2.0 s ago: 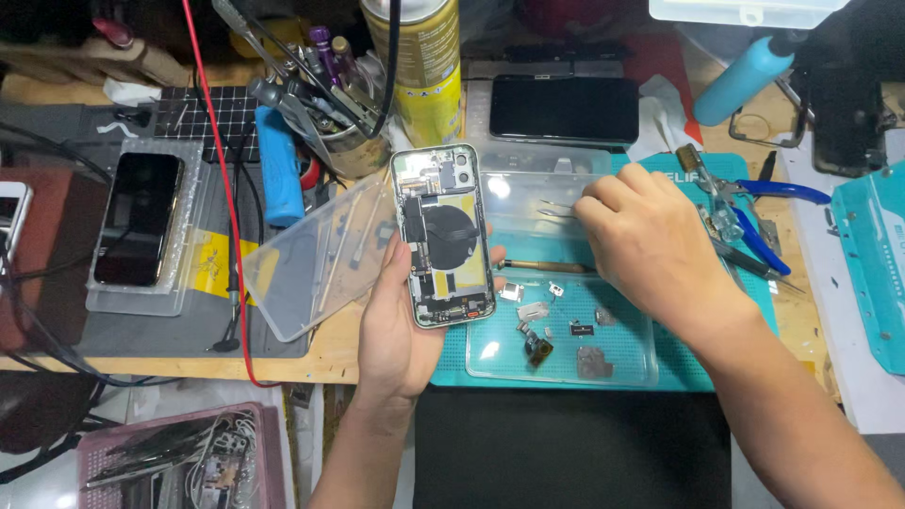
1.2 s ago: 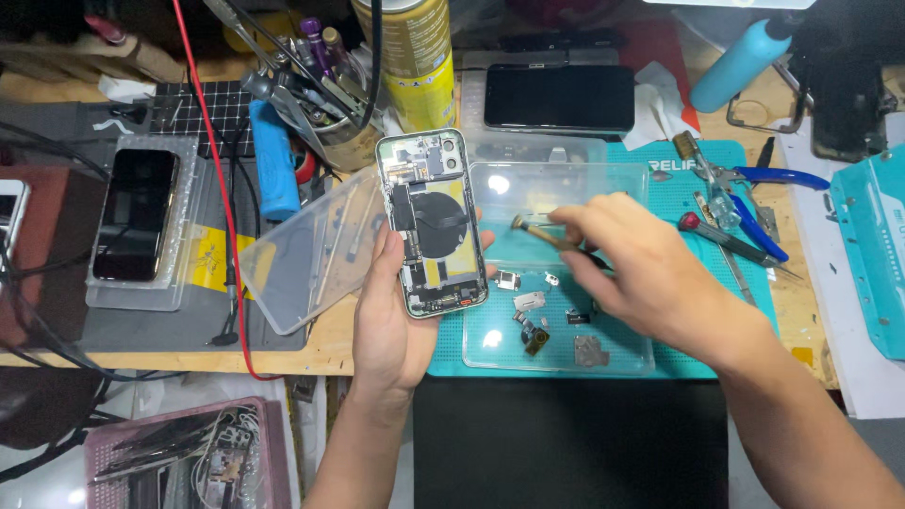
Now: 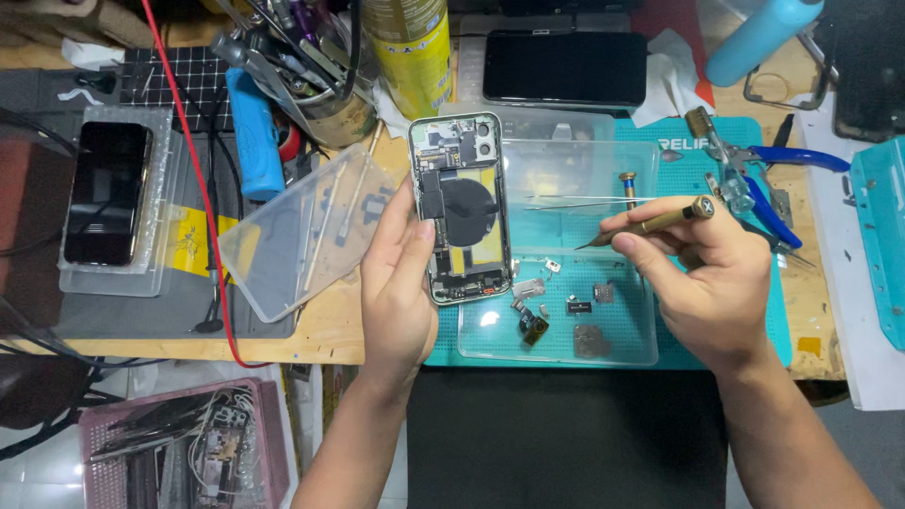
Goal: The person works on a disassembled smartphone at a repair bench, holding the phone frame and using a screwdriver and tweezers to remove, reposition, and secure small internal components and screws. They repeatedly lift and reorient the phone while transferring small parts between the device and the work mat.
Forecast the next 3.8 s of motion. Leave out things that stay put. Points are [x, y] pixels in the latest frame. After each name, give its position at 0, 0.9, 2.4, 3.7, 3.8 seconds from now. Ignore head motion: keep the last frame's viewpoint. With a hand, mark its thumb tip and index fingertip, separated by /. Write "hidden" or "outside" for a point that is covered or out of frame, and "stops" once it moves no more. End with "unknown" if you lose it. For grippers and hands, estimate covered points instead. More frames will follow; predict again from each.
open smartphone frame: [461, 209] [463, 216] [554, 234] [543, 235] [541, 236]
brass-coloured precision screwdriver: [651, 225] [584, 244] [693, 242] [688, 284] [686, 283]
left hand: [425, 226]/[427, 168] [449, 241]/[470, 218] [585, 314]/[576, 284] [566, 294]/[558, 282] [566, 295]/[558, 282]
right hand: [624, 239]/[632, 218] [570, 255]/[565, 235] [674, 249]/[677, 227] [645, 293]/[671, 261] [646, 292]/[672, 259]

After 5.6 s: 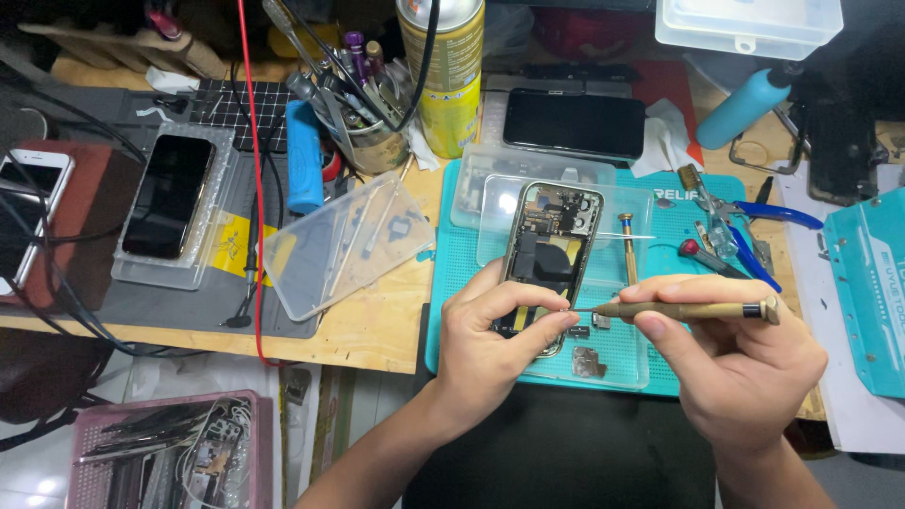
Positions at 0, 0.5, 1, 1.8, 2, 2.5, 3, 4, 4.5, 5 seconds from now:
open smartphone frame: [546, 266] [556, 270] [579, 270] [590, 230] [596, 215] [517, 221] [471, 236] [516, 238] [533, 258] [584, 281]
brass-coloured precision screwdriver: [679, 310] [710, 304] [686, 291] [686, 222] [695, 222] [603, 217] [543, 262] [580, 264] [580, 264] hidden
left hand: [568, 322]/[561, 307] [568, 315]/[565, 303] [572, 304]/[573, 293] [559, 333]/[547, 328] [565, 345]/[553, 327] [524, 276]/[479, 157] [490, 251]/[449, 193] [477, 247]/[502, 220] [511, 279]/[539, 250] [580, 323]/[581, 309]
right hand: [646, 315]/[670, 288] [670, 305]/[693, 284] [668, 289]/[664, 282] [662, 227]/[654, 246] [675, 221]/[666, 237] [590, 223]/[581, 223] [556, 275]/[546, 256] [601, 331]/[603, 313] [609, 335]/[614, 316] [615, 328]/[618, 291]

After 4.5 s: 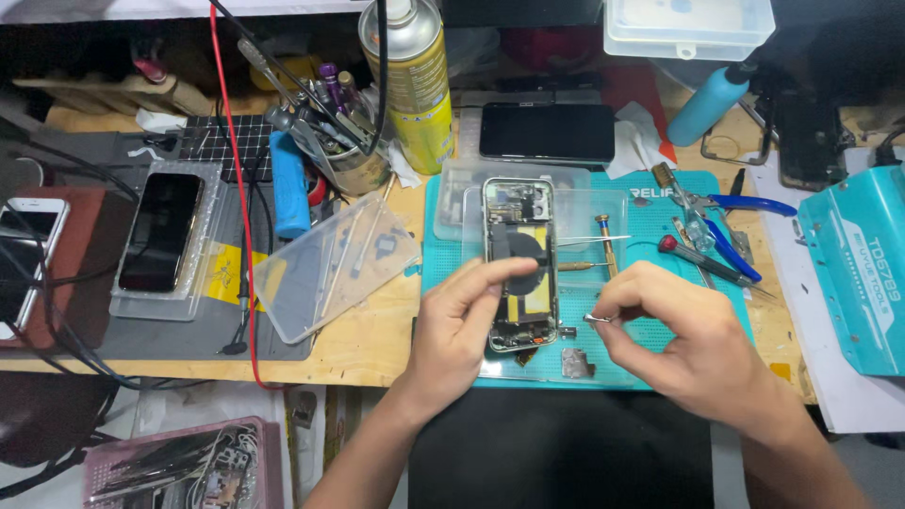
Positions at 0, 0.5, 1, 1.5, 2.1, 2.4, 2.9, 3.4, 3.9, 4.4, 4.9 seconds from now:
open smartphone frame: [519, 264] [570, 283] [566, 275] [569, 282] [574, 291] [558, 280] [560, 271] [556, 252] stops
small square metal bracket: [600, 320] [582, 315] [583, 315] [596, 305] [569, 313] [575, 310] [579, 307] [569, 312] [552, 327] [548, 325] [544, 324]
left hand: [500, 286]/[524, 256] [569, 325]/[569, 311] [573, 328]/[570, 309] [577, 346]/[579, 311] [553, 316]/[565, 314] [561, 324]/[564, 315] [574, 331]/[573, 307] [539, 335]/[487, 214] [536, 344]/[514, 231] [534, 349]/[508, 234] [530, 349]/[508, 235]
right hand: [600, 334]/[602, 315] [604, 327]/[604, 290] [602, 323]/[608, 298] [620, 313]/[623, 284] [583, 348]/[609, 290] [584, 342]/[612, 290] [599, 324]/[599, 313] [593, 331]/[592, 327] [573, 337]/[575, 338] [570, 335]/[574, 339] [563, 331]/[569, 335]

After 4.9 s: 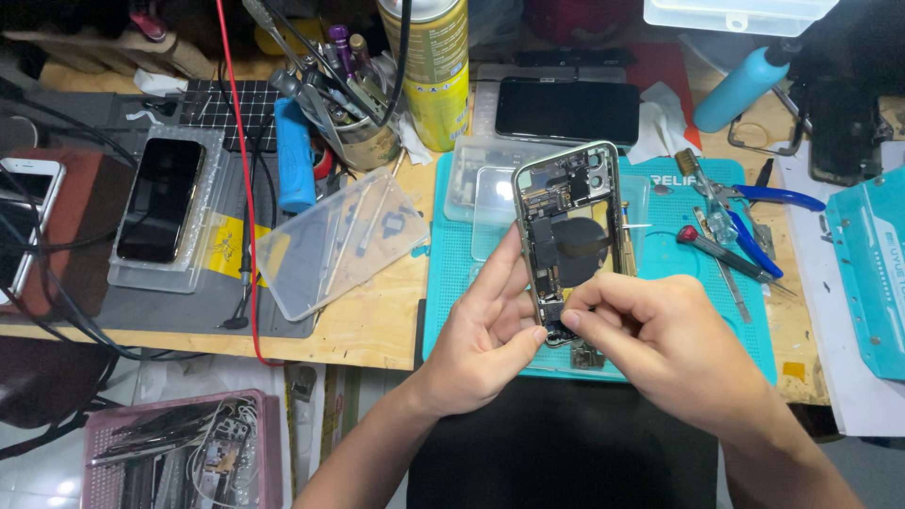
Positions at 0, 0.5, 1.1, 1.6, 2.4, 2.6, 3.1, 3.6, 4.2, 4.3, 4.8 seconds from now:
open smartphone frame: [570, 243] [573, 246] [565, 244] [549, 242] [595, 293] [599, 293] [603, 296] [609, 304] [581, 214] [584, 212] [607, 222]
left hand: [537, 336]/[520, 218] [545, 334]/[527, 225] [545, 314]/[522, 212] [530, 304]/[507, 212] [549, 284]/[590, 248] [555, 286]/[598, 254] [562, 287]/[600, 254] [568, 303]/[603, 270] [536, 270]/[526, 199] [545, 273]/[526, 207] [564, 287]/[557, 217]
right hand: [572, 319]/[577, 323] [568, 318]/[574, 314] [562, 328]/[566, 308] [611, 298]/[615, 271] [602, 318]/[585, 273] [611, 316]/[594, 275] [591, 313]/[590, 281] [592, 337]/[586, 296] [627, 286]/[671, 164] [604, 277]/[616, 187] [588, 276]/[587, 237]

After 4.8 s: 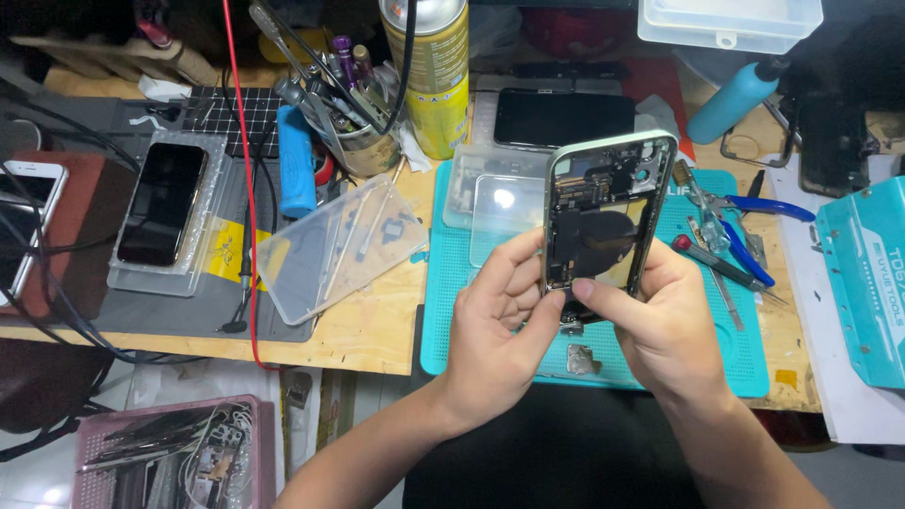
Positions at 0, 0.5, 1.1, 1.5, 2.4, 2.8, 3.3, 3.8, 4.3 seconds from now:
open smartphone frame: [602, 230] [604, 231] [603, 234] [603, 237] [598, 233] [593, 235] [588, 236] [575, 228] [567, 249]
left hand: [561, 294]/[554, 225] [560, 299]/[555, 231] [562, 302]/[554, 233] [561, 302]/[555, 234] [558, 303]/[548, 233] [558, 301]/[547, 233] [553, 296]/[545, 230] [538, 293]/[534, 214] [540, 294]/[553, 252]
right hand: [584, 283]/[583, 245] [584, 288]/[582, 250] [579, 289]/[576, 253] [575, 293]/[572, 257] [575, 295]/[572, 256] [569, 293]/[568, 257] [565, 290]/[565, 252] [552, 319]/[570, 245] [556, 327]/[577, 246]

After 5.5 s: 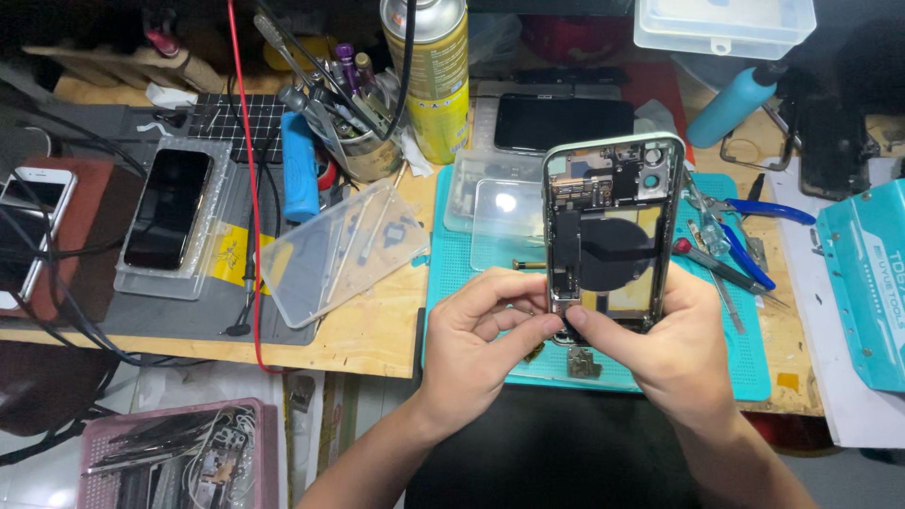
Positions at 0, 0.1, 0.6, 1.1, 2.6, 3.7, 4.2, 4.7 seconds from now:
open smartphone frame: [609, 238] [614, 240] [605, 259] [521, 240] [431, 312] [434, 306] stops
small black rectangular component: hidden hidden hidden [572, 330] [572, 330] [572, 330] [594, 306] [603, 312]
left hand: [553, 326]/[554, 286] [552, 326]/[553, 285] [526, 283]/[541, 259] [463, 208]/[463, 179] [430, 273]/[442, 246] [431, 266]/[444, 241] stops
right hand: [576, 315]/[579, 277] [575, 313]/[577, 277] [624, 268]/[611, 238] [601, 272]/[590, 247] [576, 314]/[575, 294] [581, 331]/[581, 313] [597, 323]/[605, 305] [608, 327]/[614, 302]

